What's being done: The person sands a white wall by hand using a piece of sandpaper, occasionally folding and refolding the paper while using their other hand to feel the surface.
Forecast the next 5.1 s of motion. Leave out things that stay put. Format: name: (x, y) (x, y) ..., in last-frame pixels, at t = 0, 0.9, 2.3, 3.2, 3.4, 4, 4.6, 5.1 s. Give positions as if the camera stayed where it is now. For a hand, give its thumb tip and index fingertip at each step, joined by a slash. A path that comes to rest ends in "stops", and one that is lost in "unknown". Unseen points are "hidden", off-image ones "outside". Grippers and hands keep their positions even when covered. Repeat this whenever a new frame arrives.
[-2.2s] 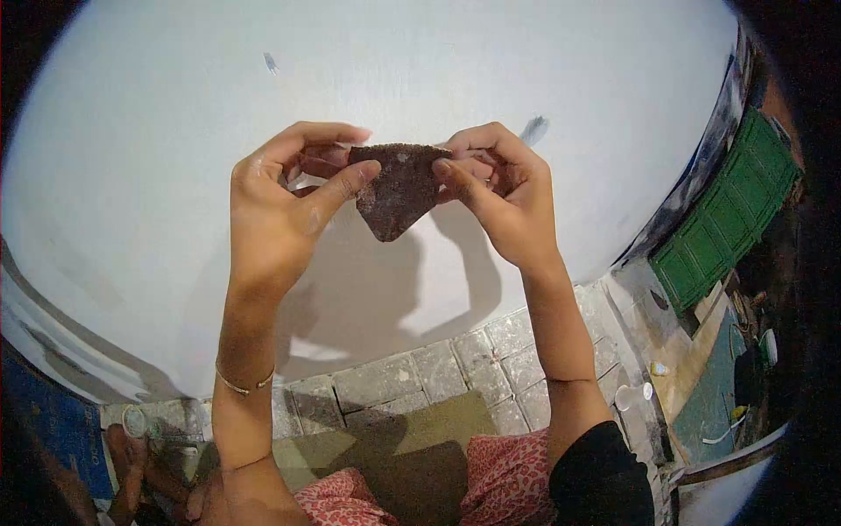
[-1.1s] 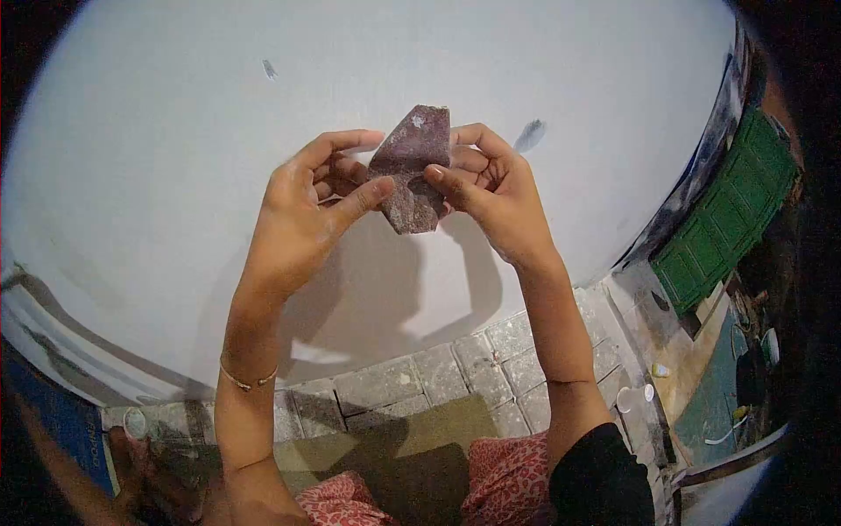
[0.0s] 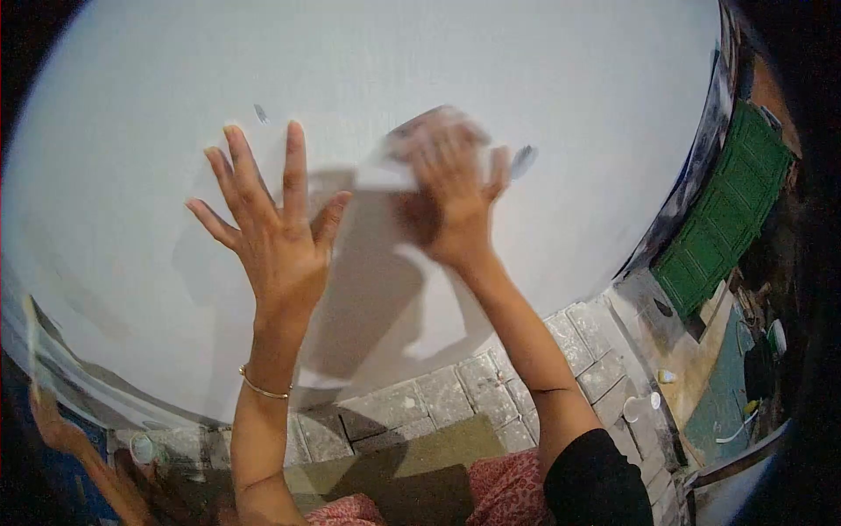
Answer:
folded brown sandpaper: (438, 138) (569, 148) (503, 188) (510, 153) (563, 143) (434, 131) (402, 142) (378, 168)
left hand: (348, 195)/(294, 128) (373, 249)/(324, 132) (411, 252)/(399, 152) (410, 253)/(404, 157) (414, 255)/(404, 160) (313, 132)/(234, 85) (209, 162)/(144, 144) (231, 193)/(190, 149)
right hand: (422, 184)/(432, 130) (521, 187)/(535, 151) (499, 214)/(504, 180) (467, 204)/(487, 154) (516, 180)/(539, 144) (420, 172)/(439, 120) (354, 204)/(364, 151) (369, 211)/(370, 163)

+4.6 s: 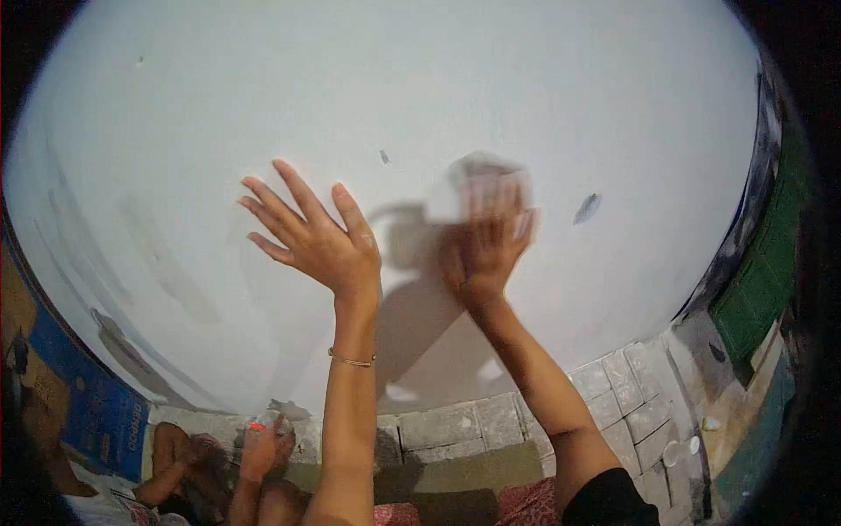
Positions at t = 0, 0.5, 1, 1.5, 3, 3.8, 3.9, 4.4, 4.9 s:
folded brown sandpaper: (494, 188) (473, 208) (544, 185) (431, 230) (509, 182) (482, 177) (452, 205) (557, 159) (509, 185)
left hand: (337, 189)/(278, 164) (355, 216)/(320, 175) (352, 220)/(325, 177) (334, 216)/(312, 174) (371, 290)/(322, 195) (405, 308)/(366, 222) (409, 305)/(366, 219) (411, 288)/(360, 207) (255, 214)/(184, 213)
right hand: (452, 236)/(465, 194) (463, 243)/(468, 203) (503, 234)/(517, 197) (421, 283)/(408, 252) (483, 235)/(485, 198) (464, 235)/(458, 196) (473, 235)/(460, 201) (520, 208)/(528, 168) (486, 237)/(491, 197)

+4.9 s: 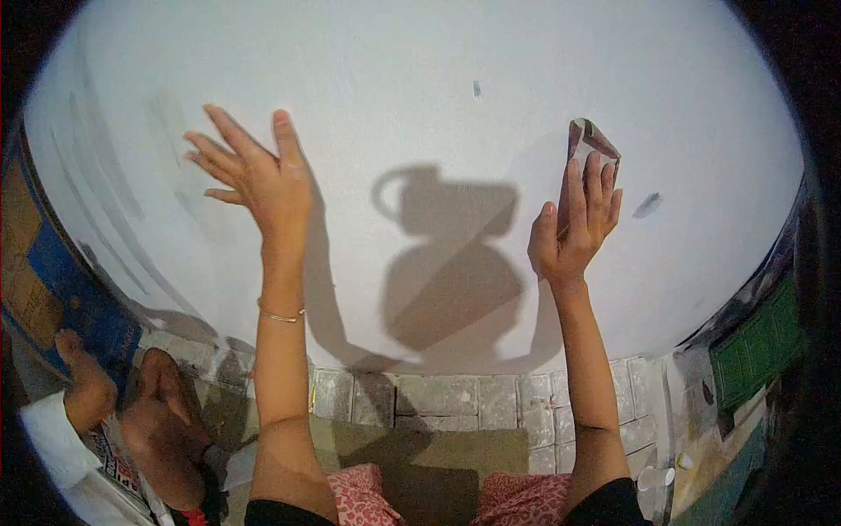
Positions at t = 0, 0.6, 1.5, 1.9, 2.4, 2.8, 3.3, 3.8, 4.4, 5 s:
left hand: (307, 120)/(221, 108) (277, 120)/(201, 128) (256, 125)/(180, 135) (250, 128)/(177, 142) (282, 130)/(202, 122) (223, 127)/(172, 124) (289, 121)/(219, 108) (376, 132)/(382, 129) (363, 128)/(372, 138) (367, 129)/(366, 116)

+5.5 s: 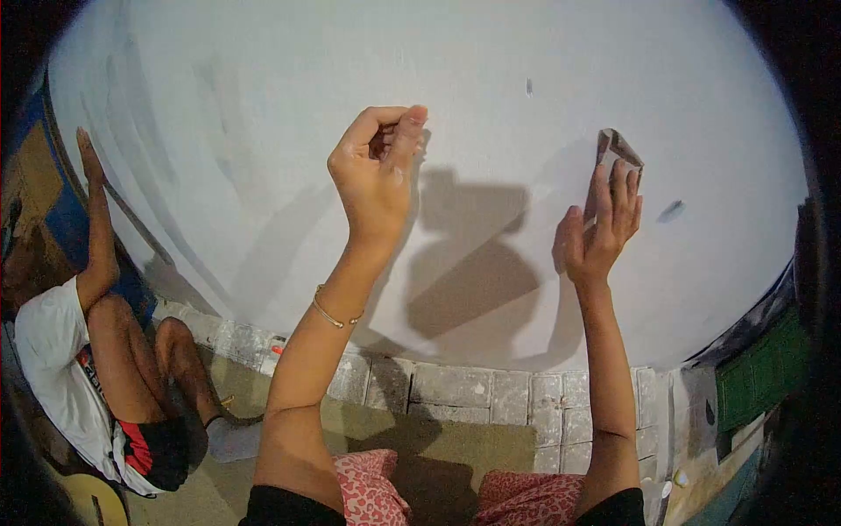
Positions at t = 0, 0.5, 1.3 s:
folded brown sandpaper: (618, 163) (582, 175) (640, 160)
left hand: (421, 111)/(423, 119) (410, 123)/(396, 100) (448, 149)/(413, 92)
right hand: (579, 208)/(598, 168) (575, 216)/(589, 176) (585, 203)/(618, 166)

